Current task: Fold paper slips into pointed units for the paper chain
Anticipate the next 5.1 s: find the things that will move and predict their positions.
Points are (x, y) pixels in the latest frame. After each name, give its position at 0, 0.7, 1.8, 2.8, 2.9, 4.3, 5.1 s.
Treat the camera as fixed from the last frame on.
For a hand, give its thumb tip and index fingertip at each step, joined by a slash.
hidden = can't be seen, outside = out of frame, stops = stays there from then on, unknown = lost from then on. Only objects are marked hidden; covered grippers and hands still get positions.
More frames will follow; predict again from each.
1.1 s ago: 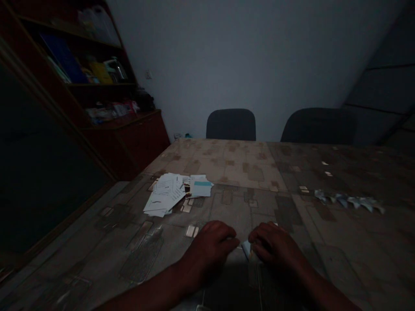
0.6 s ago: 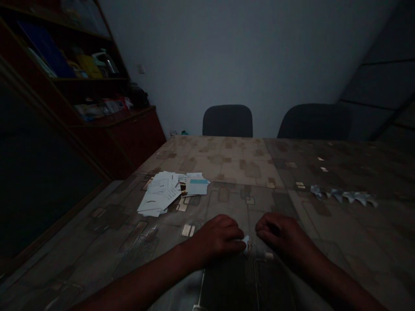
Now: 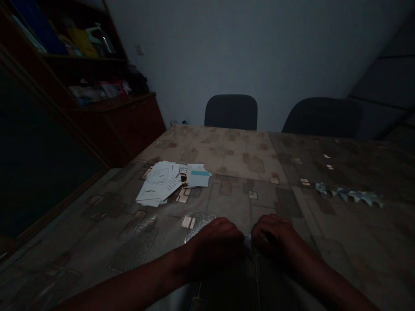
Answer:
left hand: (244, 250)/(234, 252) (247, 242)/(240, 250) (249, 253)/(248, 246) (243, 245)/(244, 248) (243, 245)/(245, 248) (240, 260)/(246, 258) (240, 257)/(245, 256)
right hand: (260, 240)/(256, 245) (257, 240)/(255, 242) (265, 247)/(261, 254) (262, 244)/(264, 254) (262, 244)/(263, 253) (265, 241)/(271, 253) (261, 245)/(264, 250)

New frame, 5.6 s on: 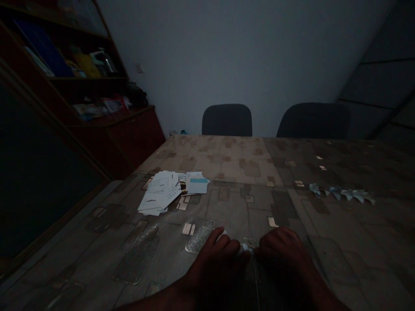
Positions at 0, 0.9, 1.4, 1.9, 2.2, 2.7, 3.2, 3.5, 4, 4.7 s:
small folded white paper slip: (246, 247) (245, 247) (245, 246) (246, 245) (245, 226) stops
left hand: (240, 261)/(244, 258) (241, 258)/(248, 251) (239, 257)/(250, 252) (236, 256)/(240, 246) (245, 242)/(245, 238) (242, 229)/(241, 235) (243, 231)/(241, 236) (244, 232)/(243, 237) (240, 233)/(240, 238) (244, 231)/(242, 236)
right hand: (264, 250)/(260, 258) (261, 250)/(260, 252) (264, 250)/(261, 251) (264, 252)/(256, 252) (252, 232)/(254, 237) (249, 230)/(249, 227) (248, 227)/(251, 235) (249, 226)/(251, 231) (248, 231)/(245, 230) (249, 226)/(248, 231)

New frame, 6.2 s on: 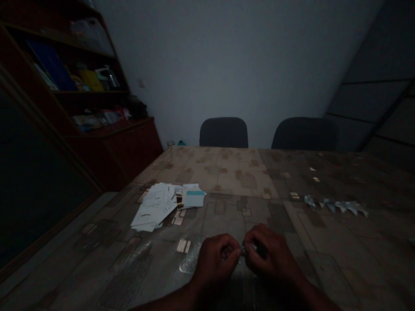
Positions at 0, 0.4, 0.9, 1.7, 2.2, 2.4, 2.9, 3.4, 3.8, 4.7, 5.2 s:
small folded white paper slip: (243, 248) (243, 236) (243, 240) (243, 244) (243, 244) (243, 245) (243, 242) (243, 242) (241, 239) (241, 252) (244, 251)
left hand: (238, 252)/(237, 259) (238, 241)/(235, 249) (239, 248)/(238, 255) (237, 251)/(240, 250) (239, 249)/(241, 250) (240, 249)/(243, 251) (240, 248)/(244, 249) (240, 248)/(243, 252) (236, 248)/(239, 251) (244, 258)/(242, 251) (245, 257)/(241, 253)
right hand: (251, 245)/(249, 251) (246, 238)/(245, 241) (248, 244)/(248, 247) (253, 246)/(246, 250) (253, 246)/(246, 249) (251, 248)/(246, 251) (250, 245)/(248, 250) (250, 246)/(248, 253) (246, 245)/(246, 251) (247, 251)/(249, 257) (248, 251)/(249, 255)

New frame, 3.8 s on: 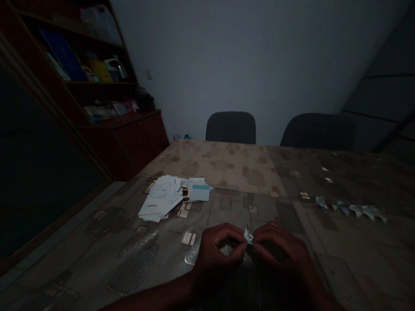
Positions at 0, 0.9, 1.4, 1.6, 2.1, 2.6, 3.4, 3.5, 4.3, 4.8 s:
small folded white paper slip: (248, 237) (246, 248) (249, 248) (249, 245) (250, 244) (250, 244) (246, 239) stops
left hand: (242, 245)/(246, 248) (249, 254)/(248, 248) (251, 253)/(246, 249) (249, 249)/(245, 250) (247, 244)/(246, 246) (245, 242)/(245, 245) (235, 252)/(242, 248) (237, 253)/(245, 246) (243, 251)/(246, 245) (247, 240)/(242, 241)
right hand: (254, 243)/(253, 249) (253, 248)/(254, 254) (253, 248)/(255, 252) (253, 245)/(256, 253) (255, 243)/(256, 246) (257, 235)/(258, 243) (254, 239)/(254, 243) (254, 239)/(254, 243) (255, 239)/(251, 238) (254, 238)/(251, 241)

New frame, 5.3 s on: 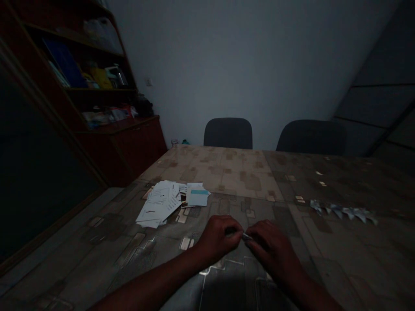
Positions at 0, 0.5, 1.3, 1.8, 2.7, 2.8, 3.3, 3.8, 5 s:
small folded white paper slip: (246, 237) (248, 241) (245, 245) (245, 245) (245, 246) (245, 246) (243, 250) (242, 247) (244, 233)
left hand: (239, 232)/(242, 238) (247, 245)/(248, 243) (241, 239)/(242, 245) (242, 240)/(241, 246) (243, 244)/(242, 245) (243, 245)/(243, 246) (242, 246)/(241, 251) (239, 240)/(238, 246) (244, 238)/(240, 240)
right hand: (249, 241)/(248, 241) (249, 245)/(250, 251) (251, 241)/(250, 247) (249, 242)/(249, 250) (248, 241)/(251, 251) (248, 241)/(252, 251) (245, 244)/(250, 255) (245, 238)/(251, 250) (249, 235)/(249, 241)

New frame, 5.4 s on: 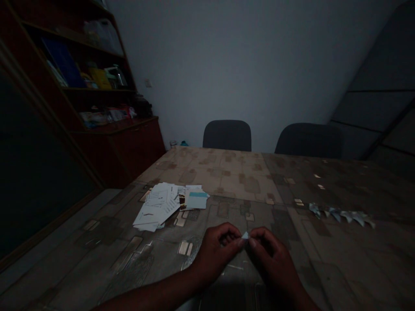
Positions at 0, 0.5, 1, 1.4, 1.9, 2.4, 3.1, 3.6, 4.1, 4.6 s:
left hand: (244, 241)/(240, 244) (244, 241)/(242, 246) (241, 238)/(239, 245) (241, 239)/(240, 245) (239, 243)/(238, 245) (239, 239)/(236, 237) (240, 236)/(239, 234) (239, 236)/(238, 236) (241, 245)/(240, 239) (246, 247)/(243, 235)
right hand: (249, 239)/(250, 245) (248, 241)/(248, 247) (245, 244)/(247, 241) (248, 243)/(248, 243) (246, 245)/(245, 241) (247, 245)/(244, 239) (247, 244)/(243, 238) (248, 245)/(246, 242) (252, 245)/(246, 241) (250, 241)/(248, 239)

